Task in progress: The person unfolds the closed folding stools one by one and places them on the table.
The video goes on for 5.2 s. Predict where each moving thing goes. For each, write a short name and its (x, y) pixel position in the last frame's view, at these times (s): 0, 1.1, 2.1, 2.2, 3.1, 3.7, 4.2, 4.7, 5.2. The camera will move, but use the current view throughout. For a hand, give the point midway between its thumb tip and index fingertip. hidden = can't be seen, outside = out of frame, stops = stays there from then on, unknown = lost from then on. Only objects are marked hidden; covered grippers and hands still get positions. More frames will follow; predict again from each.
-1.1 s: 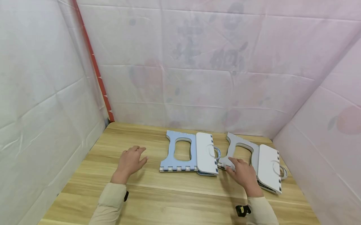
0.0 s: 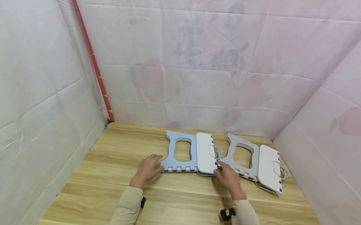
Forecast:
blue and white folding stool: (191, 153) (191, 153) (189, 155) (190, 155) (190, 153) (188, 150) (185, 148) (182, 148) (178, 147)
left hand: (168, 164) (170, 168) (167, 168) (167, 169) (165, 169) (164, 169) (162, 170) (159, 171) (157, 173)
right hand: (223, 168) (221, 172) (217, 173) (218, 173) (219, 169) (216, 163) (213, 160) (210, 157) (205, 156)

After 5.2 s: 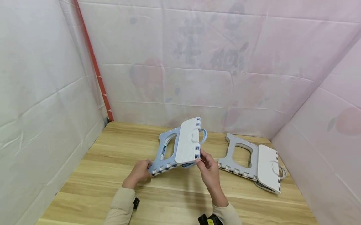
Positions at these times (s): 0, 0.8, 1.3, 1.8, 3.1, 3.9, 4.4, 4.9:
blue and white folding stool: (178, 146) (174, 145) (172, 144) (169, 142) (159, 139) (155, 138) stops
right hand: (204, 155) (195, 153) (191, 150) (185, 147) (162, 141) (156, 140) stops

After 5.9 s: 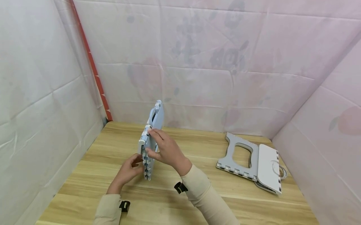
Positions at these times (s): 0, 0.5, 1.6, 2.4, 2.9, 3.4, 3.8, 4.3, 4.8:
right hand: (151, 141) (151, 141) (158, 154) (152, 159) (153, 160) (154, 161) (157, 161) (159, 162) (162, 163)

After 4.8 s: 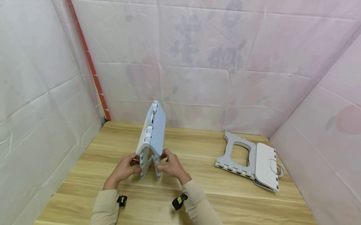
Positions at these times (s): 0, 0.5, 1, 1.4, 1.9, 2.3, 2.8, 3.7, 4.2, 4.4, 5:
left hand: (147, 166) (144, 166) (143, 165) (141, 164) (140, 163) (139, 162) (138, 161) (138, 164) (134, 155) (133, 152) (133, 147)
right hand: (162, 162) (163, 162) (164, 162) (165, 161) (166, 161) (166, 161) (166, 160) (167, 158) (171, 150) (170, 148) (169, 143)

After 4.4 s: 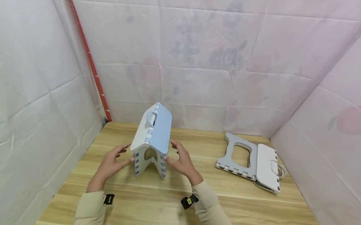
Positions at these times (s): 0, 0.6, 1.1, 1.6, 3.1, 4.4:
left hand: (135, 154) (135, 149) (140, 147) (144, 146) (147, 144) (148, 144)
right hand: (172, 150) (171, 144) (165, 143) (161, 141) stops

